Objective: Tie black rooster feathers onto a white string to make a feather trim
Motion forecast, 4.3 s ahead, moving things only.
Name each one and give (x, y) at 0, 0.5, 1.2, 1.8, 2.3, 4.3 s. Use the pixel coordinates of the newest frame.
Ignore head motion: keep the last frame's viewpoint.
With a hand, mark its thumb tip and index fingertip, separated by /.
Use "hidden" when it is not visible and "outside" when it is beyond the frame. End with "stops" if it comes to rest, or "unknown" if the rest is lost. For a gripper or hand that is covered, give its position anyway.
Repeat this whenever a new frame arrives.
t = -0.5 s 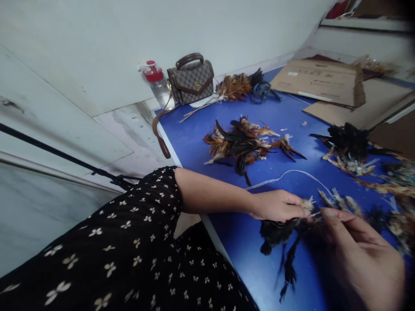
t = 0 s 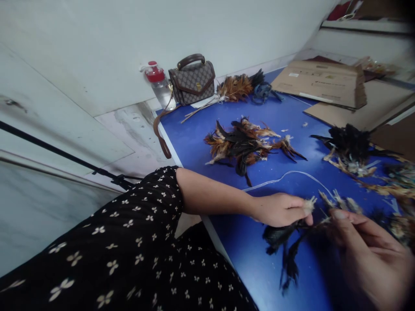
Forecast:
bundle of black rooster feathers: (287, 226) (282, 222) (280, 218) (280, 219) (281, 219) (281, 224)
left hand: (314, 215)/(310, 226) (319, 220)/(309, 225) (320, 215)/(307, 223) (322, 216)/(307, 224) (328, 218)/(307, 224) (327, 224)/(309, 230)

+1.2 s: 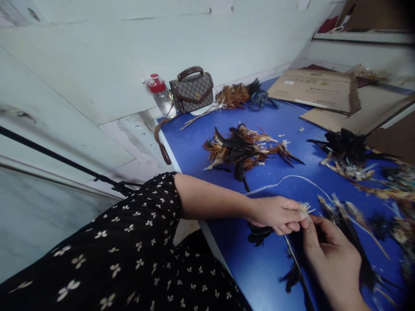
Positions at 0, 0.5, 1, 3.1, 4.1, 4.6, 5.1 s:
bundle of black rooster feathers: (279, 223) (279, 223) (279, 224) (279, 229) (275, 229) (276, 225) (283, 234)
left hand: (317, 219)/(305, 227) (319, 220)/(305, 228) (325, 222)/(305, 228) (324, 228)/(307, 235) (325, 234)/(302, 238) (320, 223)/(307, 229) (329, 232)/(306, 228)

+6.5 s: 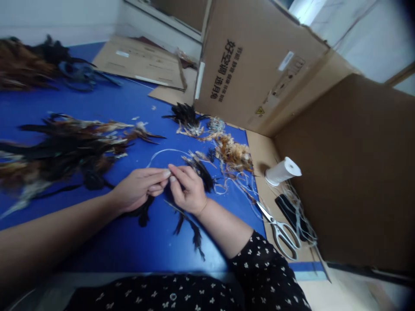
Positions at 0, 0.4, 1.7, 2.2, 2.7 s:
bundle of black rooster feathers: (150, 197) (142, 187) (161, 186) (195, 209) (192, 206)
left hand: (175, 173)/(169, 182) (160, 162)/(169, 164) (183, 161)/(186, 161) (220, 181)/(218, 182) (208, 178)/(213, 178)
right hand: (172, 179)/(166, 164) (181, 165)/(178, 159) (249, 177)/(247, 175) (243, 183)/(242, 182) unknown

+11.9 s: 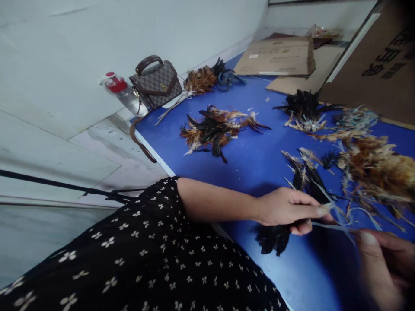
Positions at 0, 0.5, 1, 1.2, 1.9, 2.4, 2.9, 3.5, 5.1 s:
bundle of black rooster feathers: (289, 229) (278, 229) (287, 216) (281, 217) (285, 221) (286, 222) (286, 219) (288, 229) (294, 234)
white string: (334, 227) (336, 231) (330, 217) (315, 217) (323, 216) (323, 214) (320, 211) (326, 221) (329, 220)
left hand: (333, 214)/(337, 224) (329, 249)/(318, 241) (337, 220)/(327, 222) (315, 217)/(311, 220) (324, 219)/(319, 222) (325, 212)/(321, 218) (322, 208)/(318, 215) (329, 226)/(324, 227) (323, 218)/(334, 224)

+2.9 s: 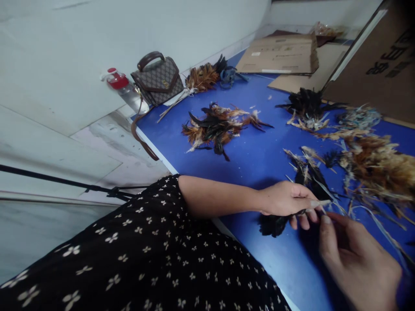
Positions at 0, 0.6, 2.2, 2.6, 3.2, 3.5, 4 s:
bundle of black rooster feathers: (289, 217) (291, 226) (296, 232) (297, 241) (291, 229) (286, 228) (285, 224)
white string: (322, 209) (329, 219) (332, 218) (327, 222) (327, 221) (315, 212) (321, 210)
left hand: (324, 207)/(320, 213) (332, 224)/(327, 225) (326, 216)/(337, 222) (321, 228)/(329, 243) (329, 208)/(319, 209) (321, 201)/(311, 204) (326, 208)/(313, 206)

